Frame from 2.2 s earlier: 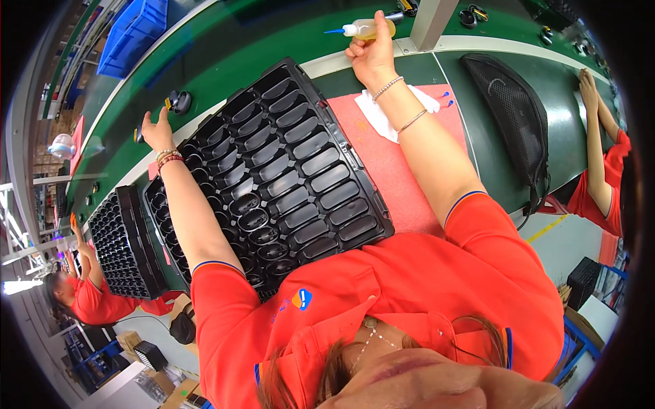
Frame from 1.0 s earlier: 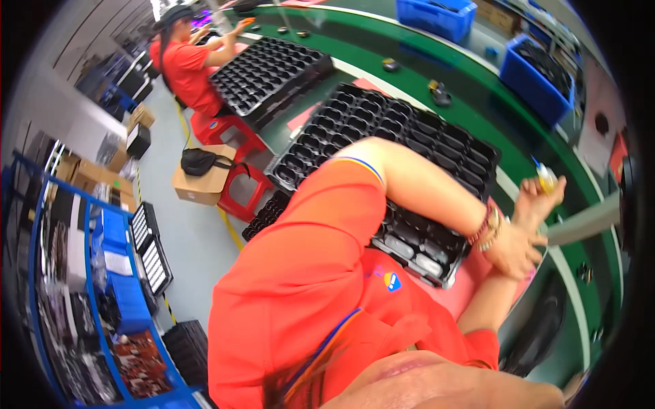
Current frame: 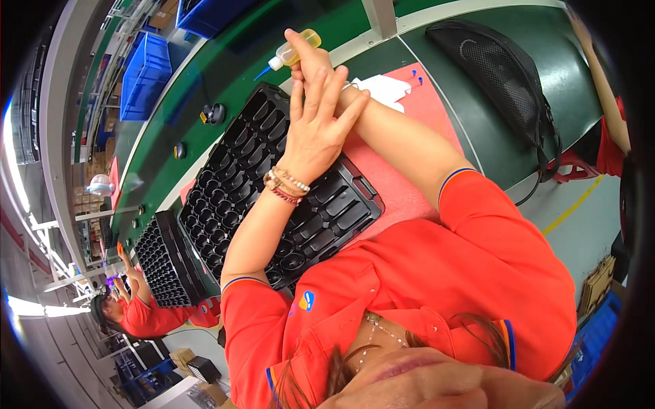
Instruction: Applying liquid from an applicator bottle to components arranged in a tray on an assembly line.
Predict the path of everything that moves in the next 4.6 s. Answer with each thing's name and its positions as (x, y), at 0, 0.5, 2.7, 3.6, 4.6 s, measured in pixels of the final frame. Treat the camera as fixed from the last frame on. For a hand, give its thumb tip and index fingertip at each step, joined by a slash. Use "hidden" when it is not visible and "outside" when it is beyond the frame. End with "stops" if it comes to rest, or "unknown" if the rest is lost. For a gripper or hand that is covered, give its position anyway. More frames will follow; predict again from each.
applicator bottle with blue tip: (294, 49) (287, 54) (300, 61) stops
left hand: (337, 123)/(361, 96) (311, 104)/(335, 77) (361, 139)/(378, 110) (369, 145)/(377, 112) unknown
right hand: (290, 38)/(294, 61) (279, 47)/(274, 53) (297, 45)/(297, 64) stops

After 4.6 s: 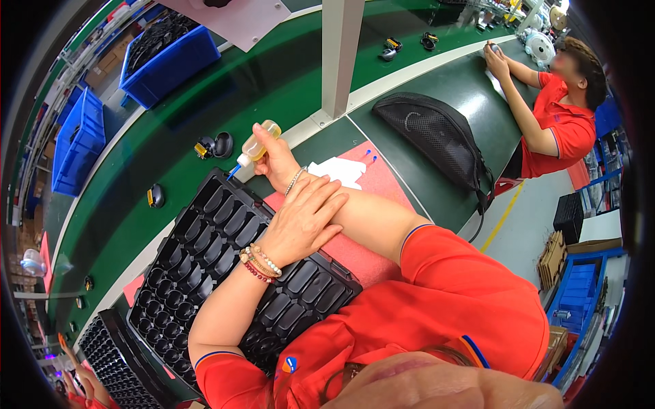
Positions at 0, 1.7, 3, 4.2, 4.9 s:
applicator bottle with blue tip: (259, 142) (256, 141) (260, 133) (257, 134) (243, 165)
right hand: (258, 125)/(253, 147) (255, 124)/(249, 147) (260, 113)/(255, 131) (252, 117)/(250, 131) (227, 163)/(230, 167)

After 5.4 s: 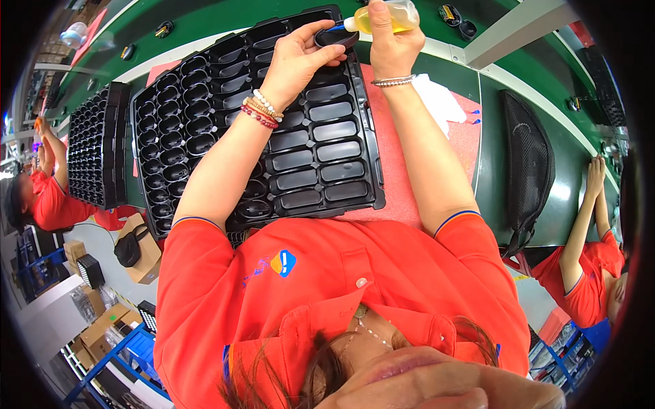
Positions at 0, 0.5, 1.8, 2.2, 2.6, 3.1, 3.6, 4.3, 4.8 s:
applicator bottle with blue tip: (385, 17) (400, 14) (456, 18) (456, 13) (457, 12) (436, 8) (391, 15) (370, 20) (399, 14)
black oval case shell: (336, 37) (336, 35) (402, 16) stops
black oval case shell: (239, 148) (239, 148) (239, 148) (239, 148) (242, 149) (288, 35) (332, 37) stops
left hand: (340, 47)/(335, 25) (340, 47)/(334, 24) (354, 21)/outside (216, 121)/(214, 108) (230, 144)/(228, 134) (269, 28)/(288, 19) (335, 47)/(329, 26) stops
right hand: (371, 3)/(364, 12) outside/(382, 9) (472, 5)/(449, 8) (480, 10)/(447, 10) outside outside/(423, 3) outside/(373, 9) (352, 9)/(354, 15) outside/(379, 8)

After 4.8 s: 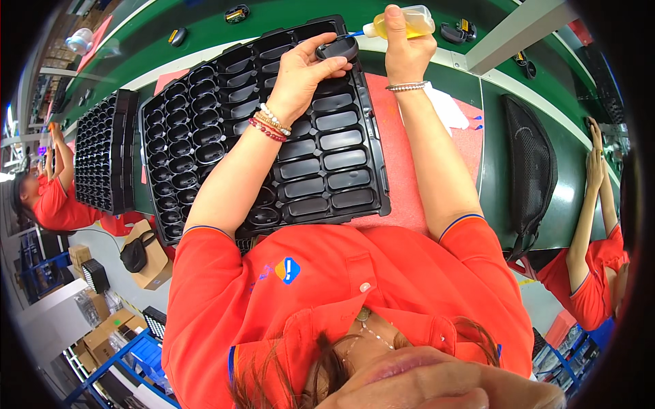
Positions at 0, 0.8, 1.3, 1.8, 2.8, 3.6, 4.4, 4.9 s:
applicator bottle with blue tip: (401, 24) (437, 20) (440, 20) (450, 26) (424, 19) (375, 28) (397, 22) (403, 19)
black oval case shell: (337, 49) (329, 44) (291, 2) (298, 2) (334, 3) stops
black oval case shell: (254, 176) (254, 176) (254, 176) (254, 176) (330, 39) (337, 49) stops
left hand: (343, 59)/(336, 38) (334, 51)/(327, 32) (294, 11)/outside (257, 92)/(257, 77) (332, 52)/(326, 30) (344, 62)/(336, 36) unknown
right hand: (386, 10)/(382, 17) (437, 2)/(421, 14) (441, 2)/(426, 12) (447, 1)/(432, 10) (424, 1)/(409, 12) (352, 19)/(358, 24) (376, 8)/(379, 14) (387, 5)/(384, 17)

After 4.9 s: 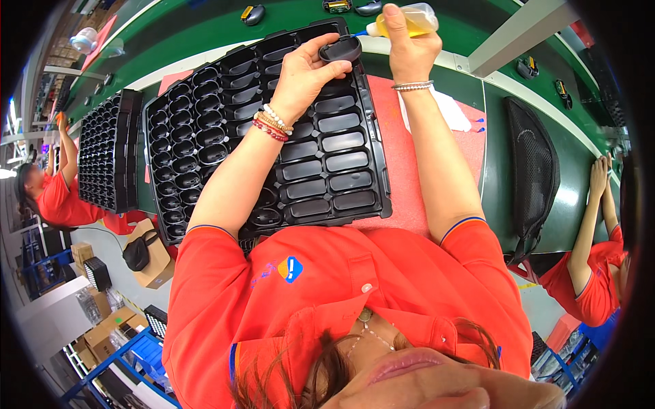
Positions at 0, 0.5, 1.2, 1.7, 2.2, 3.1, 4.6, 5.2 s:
applicator bottle with blue tip: (405, 21) (453, 25) (447, 20) (440, 20) (446, 22) (436, 32) (429, 36) (430, 34)
black oval case shell: (341, 49) outside (421, 7) stops
black oval case shell: (266, 197) (266, 197) (266, 197) (260, 197) (318, 35) (346, 51) stops
left hand: (347, 64)/(339, 38) (298, 12)/outside (268, 29)/(262, 11) (257, 190)/(260, 178) (299, 31)/(316, 28) (355, 69)/(353, 37) stops
right hand: (389, 8)/(387, 19) (452, 6)/(438, 16) (447, 2)/(434, 11) (441, 3)/(428, 13) (449, 5)/(435, 13) (447, 19)/(428, 30) (441, 23)/(422, 34) (441, 21)/(419, 30)

